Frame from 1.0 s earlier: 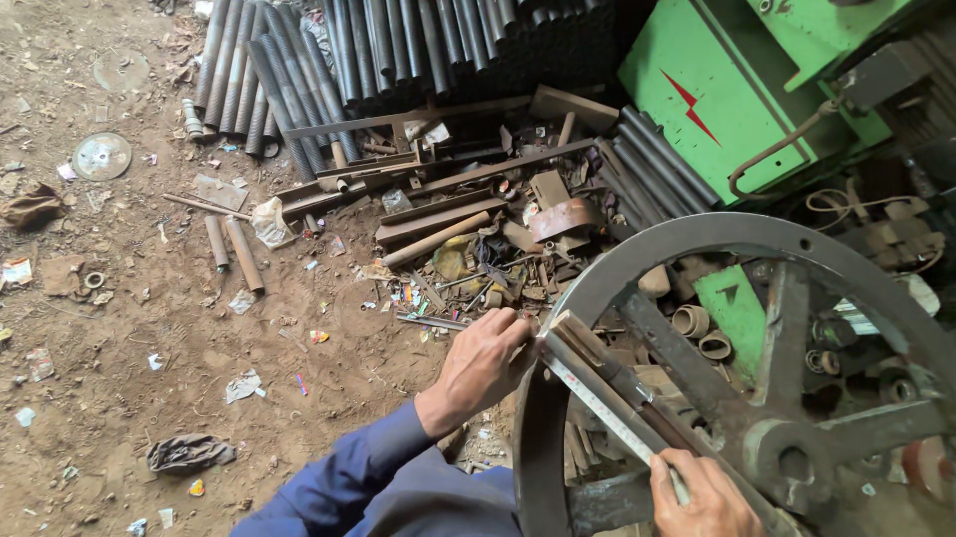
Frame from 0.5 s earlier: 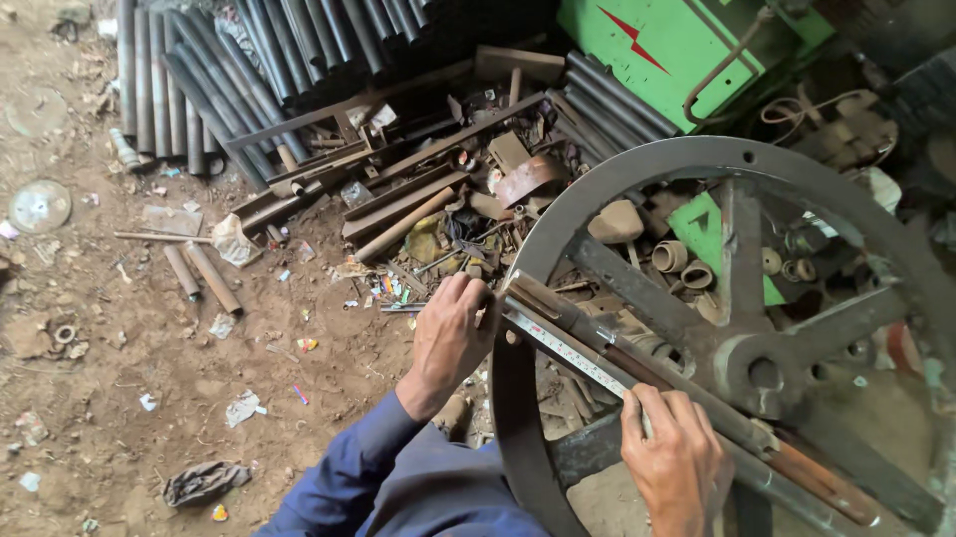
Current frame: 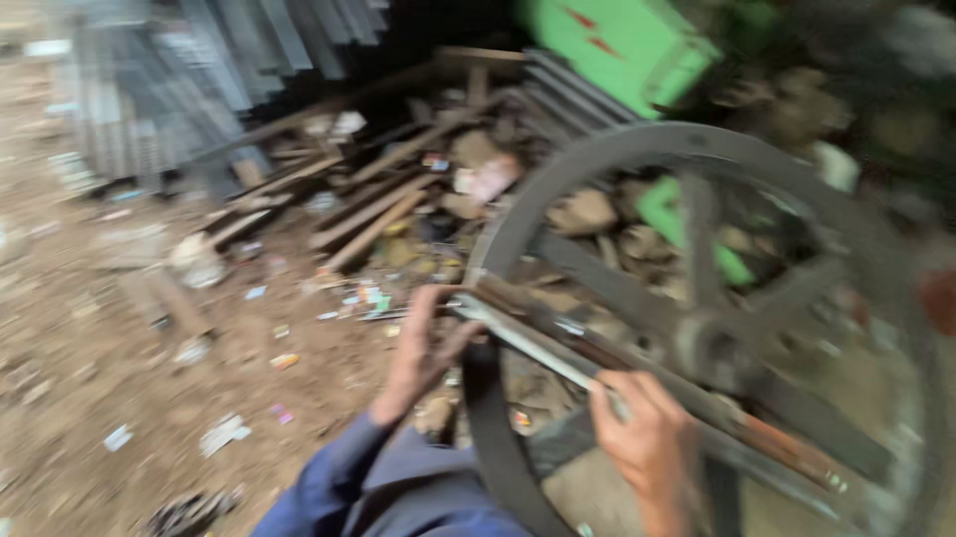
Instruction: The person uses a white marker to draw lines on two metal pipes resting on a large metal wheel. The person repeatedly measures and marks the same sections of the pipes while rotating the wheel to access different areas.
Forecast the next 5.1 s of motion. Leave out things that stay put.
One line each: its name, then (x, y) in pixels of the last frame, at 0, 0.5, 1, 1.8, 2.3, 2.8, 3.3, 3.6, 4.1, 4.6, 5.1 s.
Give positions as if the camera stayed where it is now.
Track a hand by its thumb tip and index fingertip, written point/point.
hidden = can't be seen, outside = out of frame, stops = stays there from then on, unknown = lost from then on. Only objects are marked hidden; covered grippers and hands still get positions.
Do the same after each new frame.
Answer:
blue and white tape measure: (545, 355) (425, 390) (481, 379) (541, 364) (550, 366) (553, 365) (526, 349) stops
white marker stick: (617, 406) hidden hidden (622, 420) (625, 416) (636, 416) (645, 420) (649, 424) (663, 425) (617, 383) (551, 337)
left hand: (476, 326)/(459, 294) (466, 319)/(458, 284) (480, 331)/(473, 289) (480, 340)/(473, 300) (484, 315)/(472, 290) (488, 313)/(472, 288) (604, 421)/(611, 393) (605, 428)/(613, 404) (606, 431)/(617, 412) (603, 436)/(626, 410) (597, 440)/(623, 408)
right hand: (597, 384)/(602, 377) (508, 413)/(515, 408) (547, 411)/(553, 405) (605, 399)/(613, 395) (604, 394)/(622, 373) (611, 396)/(629, 378) (632, 423)/(631, 378) (635, 427)/(629, 393) (641, 426)/(644, 386) (629, 367)/(604, 350) (540, 347)/(552, 307)

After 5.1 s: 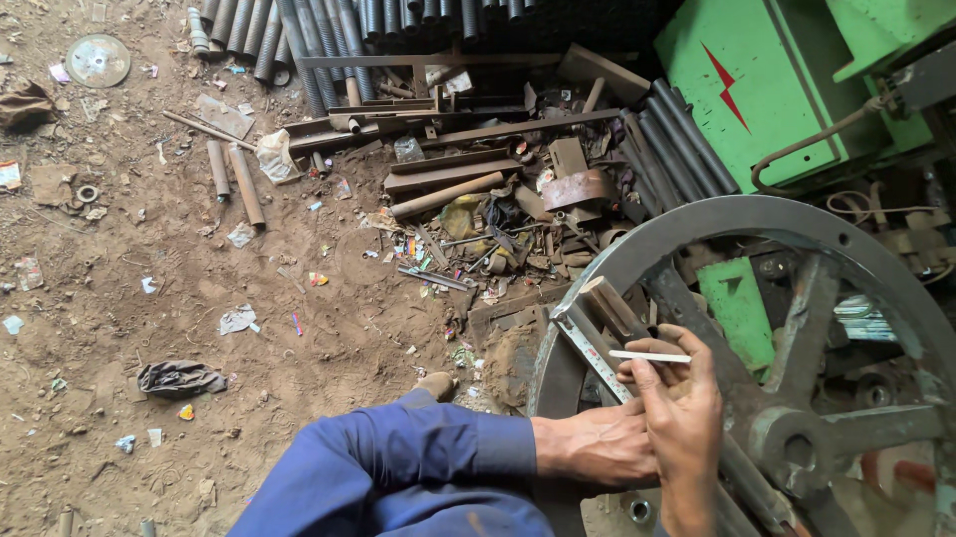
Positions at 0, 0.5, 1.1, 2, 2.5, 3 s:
blue and white tape measure: (596, 361) (597, 363) (598, 366) (554, 372) (533, 338) (541, 323)
white marker stick: (650, 357) (639, 359) (688, 366) (742, 447) (685, 417) (668, 397)
left hand: (640, 470)/(680, 452) (644, 468)/(669, 451) (648, 475)/(670, 458) (523, 369)/(550, 340) (521, 358)/(552, 324) (581, 331)/(566, 321)
right hand: (636, 361)/(660, 329) (630, 360)/(649, 339) (676, 361)/(695, 357) (731, 440)/(782, 442) (669, 413)/(731, 398) (649, 397)/(697, 376)

